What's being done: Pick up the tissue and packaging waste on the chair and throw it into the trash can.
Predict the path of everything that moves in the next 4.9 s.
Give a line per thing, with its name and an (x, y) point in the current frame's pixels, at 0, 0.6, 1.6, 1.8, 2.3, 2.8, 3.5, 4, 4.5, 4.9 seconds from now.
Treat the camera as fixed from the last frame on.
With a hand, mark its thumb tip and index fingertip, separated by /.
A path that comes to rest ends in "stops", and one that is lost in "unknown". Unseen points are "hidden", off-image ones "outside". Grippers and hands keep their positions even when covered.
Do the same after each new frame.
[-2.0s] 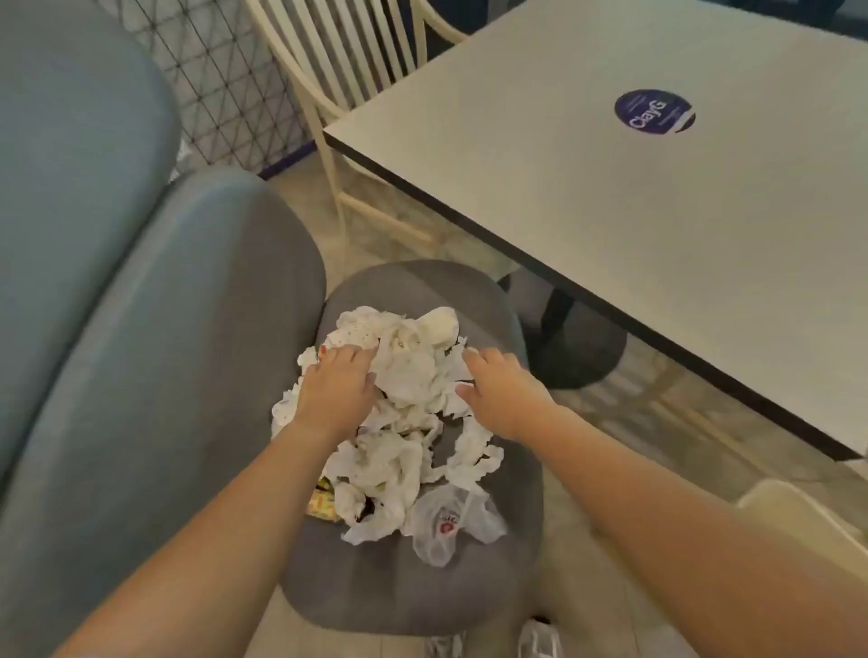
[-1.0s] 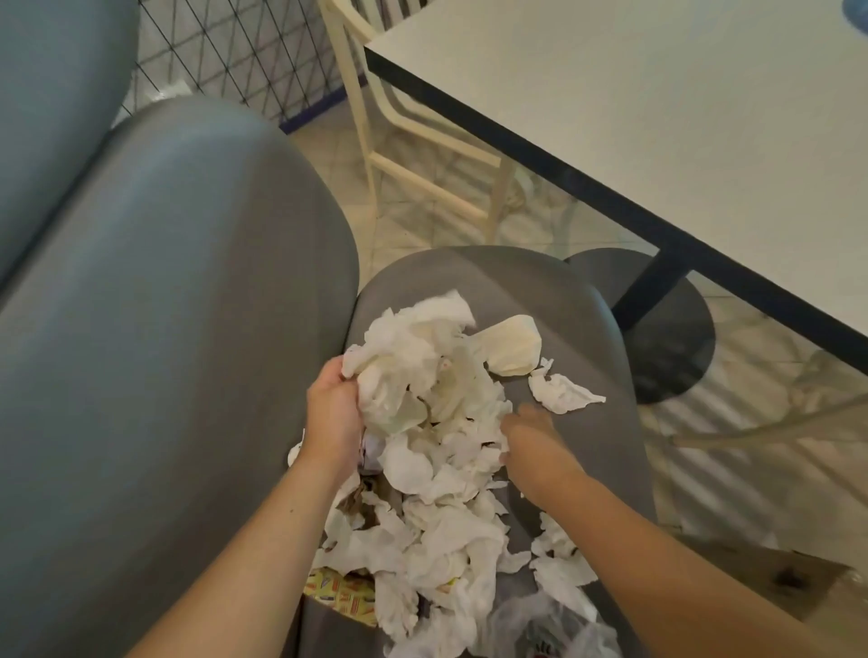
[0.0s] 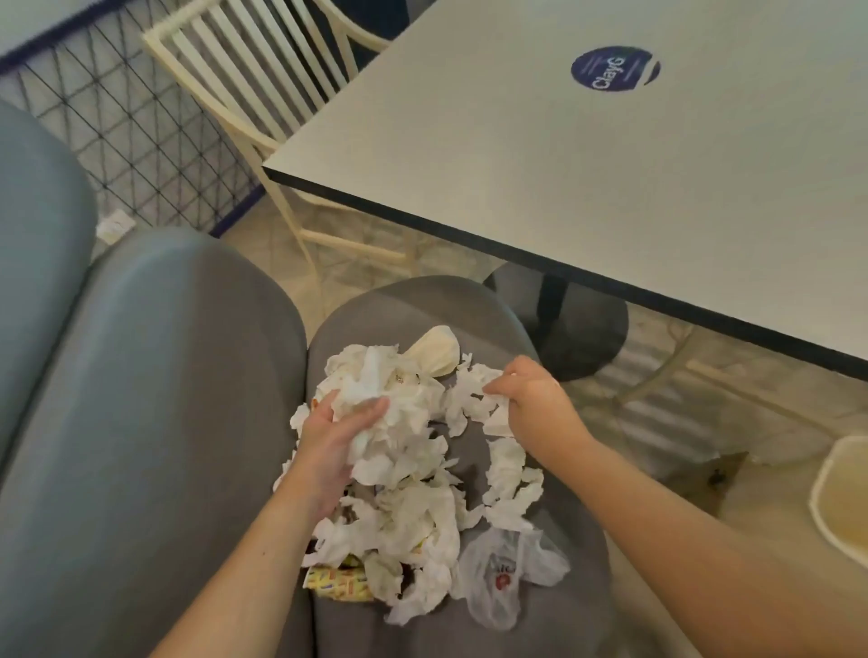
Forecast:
bunch of white tissues: (393, 407) (714, 430) outside outside outside outside outside outside outside hidden
folded white paper wrapper: (434, 350) (434, 350) (434, 350) (434, 350) (434, 350) (444, 347) (450, 344) (479, 339) (696, 417) outside
twisted white tissue: (479, 383) (479, 383) (479, 383) (479, 383) (479, 383) (479, 383) (473, 393) (525, 394) (790, 471) outside
left hand: (386, 400)/(384, 383) (767, 443)/(749, 398) outside outside (559, 423)/(557, 401) (444, 367)/(447, 340) (452, 361)/(458, 325) (494, 367)/(498, 320) (746, 468)/(769, 412) outside
right hand: (508, 394)/(484, 389) (809, 450)/(769, 414) outside outside (643, 436)/(626, 418) (503, 392)/(484, 364) (499, 379)/(487, 373) (564, 376)/(548, 373) (851, 477)/(819, 461) outside

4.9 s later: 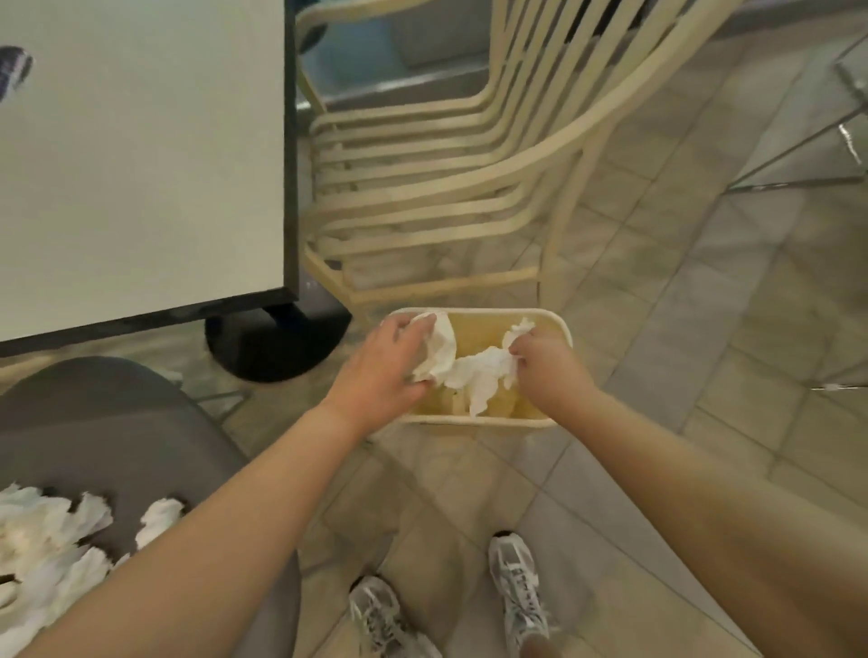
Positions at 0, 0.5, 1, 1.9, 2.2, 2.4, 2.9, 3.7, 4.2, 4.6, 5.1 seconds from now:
polka-dot paper wrapper: (29, 531) (29, 531) (29, 531) (45, 537) (68, 530) (56, 533) (51, 528) (37, 516) (14, 472) (194, 401) (443, 316)
crumpled white tissue: (88, 512) (88, 512) (88, 512) (88, 512) (114, 502) (119, 490) (78, 490) (106, 482) (100, 433) (247, 376) (484, 368)
left hand: (436, 379)/(434, 313) (386, 384)/(387, 351) (149, 468)/(156, 448) (30, 571)/(28, 510) (45, 543)/(48, 509) (42, 528)/(43, 504) (37, 524)/(48, 504) (31, 524)/(24, 497) (21, 482)/(13, 457) (202, 415)/(197, 376) (445, 333)/(437, 295)
right hand: (530, 357)/(515, 353) (464, 351)/(444, 343) (228, 424)/(219, 418) (95, 528)/(63, 535) (132, 510)/(125, 516) (133, 503)/(122, 500) (73, 518)/(69, 529) (110, 477)/(114, 480) (115, 455)/(118, 457) (268, 397)/(273, 405) (527, 376)/(523, 384)

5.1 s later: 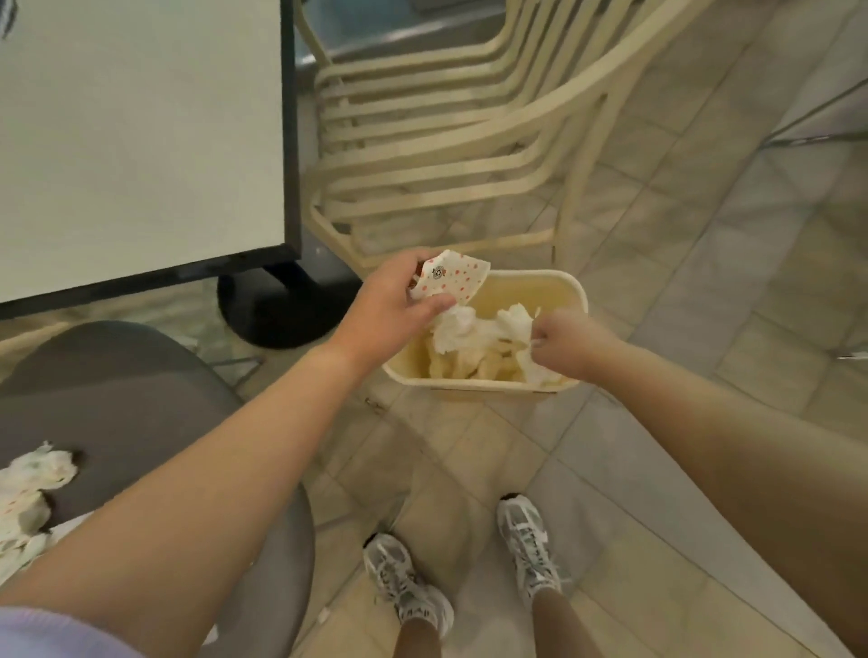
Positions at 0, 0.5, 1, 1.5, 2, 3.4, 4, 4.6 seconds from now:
polka-dot paper wrapper: (452, 277) (471, 341) hidden hidden hidden hidden hidden hidden
crumpled white tissue: (178, 504) (178, 504) (178, 504) (178, 504) (185, 510) (286, 406) (484, 332) hidden
left hand: (454, 294)/(445, 255) (457, 321)/(454, 296) (275, 386)/(284, 378) (121, 499)/(139, 482) (175, 505)/(180, 479) (257, 399)/(273, 382) (443, 351)/(436, 328) (222, 528)/(241, 506)
right hand: (539, 340)/(535, 349) (534, 312)/(510, 306) (327, 348)/(310, 342) (187, 460)/(171, 445) (201, 512)/(205, 501) (327, 381)/(320, 387) (514, 334)/(515, 313) (294, 481)/(300, 458)

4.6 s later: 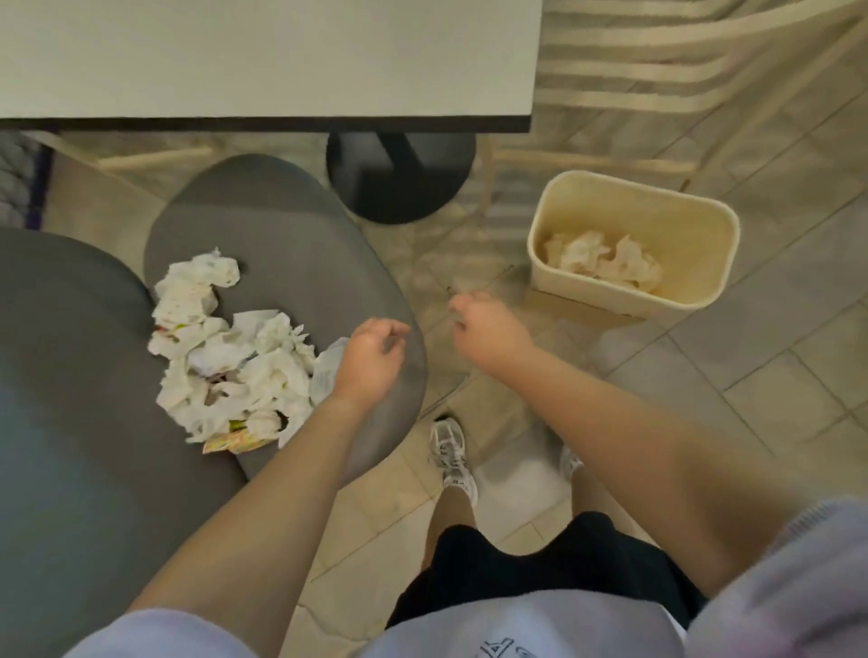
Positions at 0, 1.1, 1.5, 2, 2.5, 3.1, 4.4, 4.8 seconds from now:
clear plastic bag with red logo: (328, 369) (334, 382) (327, 376) (327, 386) (411, 305) (677, 221) hidden hidden
small white tissue scrap: hidden hidden (210, 368) (203, 360) (349, 319) (640, 239) hidden hidden
left hand: (394, 342)/(405, 331) (260, 375)/(275, 370) (233, 364)/(211, 349) (225, 355)/(214, 353) (339, 293)/(357, 311) (627, 241)/(630, 239) (313, 417)/(297, 379) (293, 393)/(285, 402)
right hand: (455, 323)/(455, 308) (356, 392)/(344, 387) (346, 384)/(339, 385) (343, 384)/(327, 385) (437, 318)/(425, 317) (685, 244)/(685, 251) (345, 396)/(317, 363) (351, 402)/(352, 377)

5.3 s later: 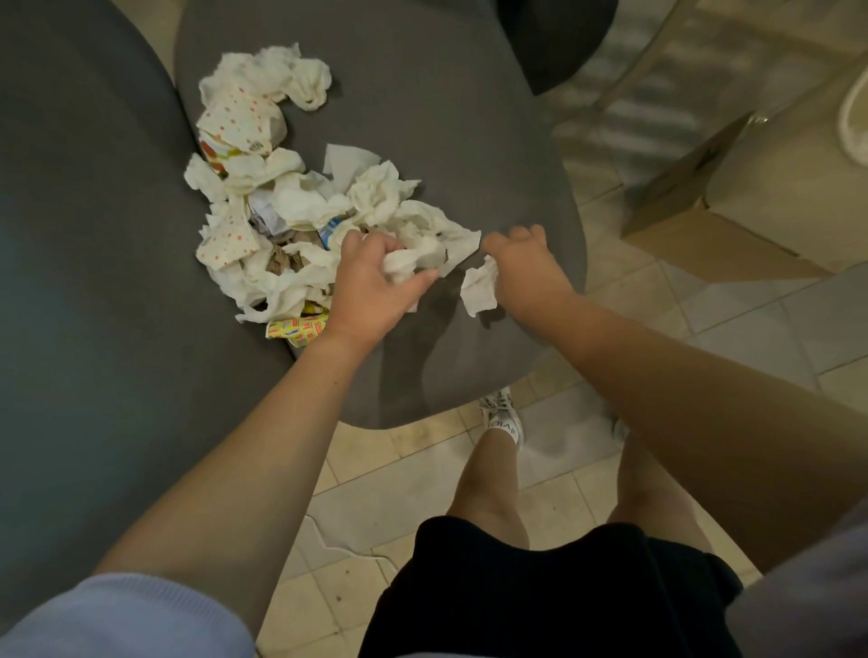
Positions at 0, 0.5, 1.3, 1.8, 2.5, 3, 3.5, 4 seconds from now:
crumpled white tissue: (411, 259) (479, 252) outside outside outside hidden hidden hidden
small white tissue scrap: (479, 286) (528, 258) outside outside outside hidden hidden hidden
wad of white tissue: (441, 231) (441, 231) (441, 231) (441, 231) (441, 231) (441, 231) (425, 242) (426, 257)
left hand: (421, 272)/(404, 260) (482, 238)/(490, 228) outside outside (705, 128)/(716, 128) (395, 212)/(406, 194) (411, 223)/(399, 184) (375, 192)/(381, 179)
right hand: (511, 264)/(490, 243) (547, 239)/(529, 245) outside outside (750, 153)/(720, 132) (462, 216)/(436, 185) (463, 268)/(427, 225) (470, 265)/(452, 249)

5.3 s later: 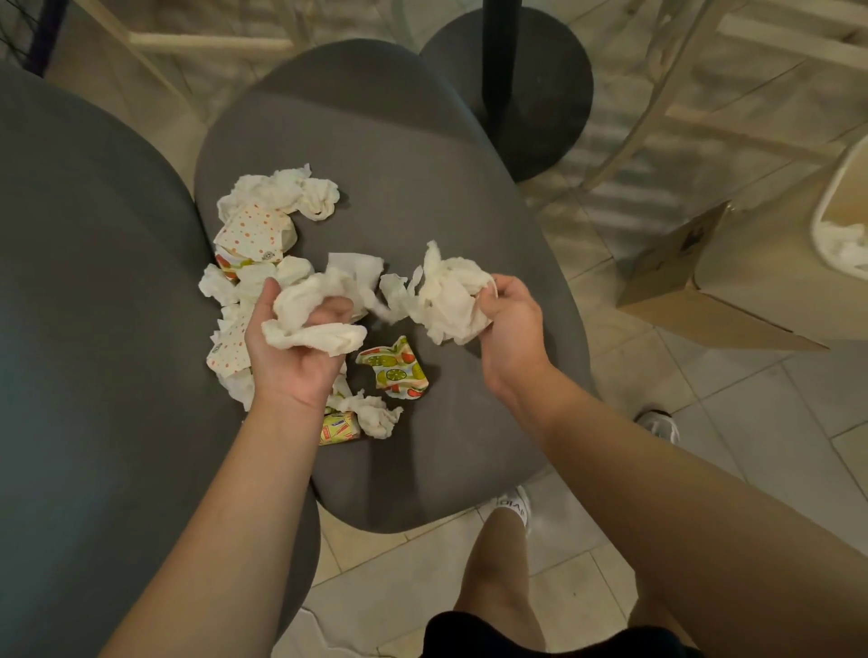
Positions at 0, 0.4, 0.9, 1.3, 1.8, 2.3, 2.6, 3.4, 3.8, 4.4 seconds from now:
long white tissue: (315, 315) (389, 351) (390, 269) (474, 202) outside outside (855, 212) hidden hidden hidden
wad of white tissue: (449, 297) (481, 326) (537, 324) (620, 295) outside outside outside hidden hidden hidden
left hand: (284, 276)/(307, 288) (406, 309)/(389, 308) (413, 287)/(394, 297) (477, 212)/(485, 236) outside outside outside/(857, 267) outside (566, 307)/(572, 282) (384, 411)/(335, 362)
right hand: (481, 294)/(471, 285) (500, 297)/(493, 299) (544, 309)/(548, 293) (641, 272)/(646, 265) outside outside outside outside (642, 294)/(639, 265) (380, 380)/(381, 332)

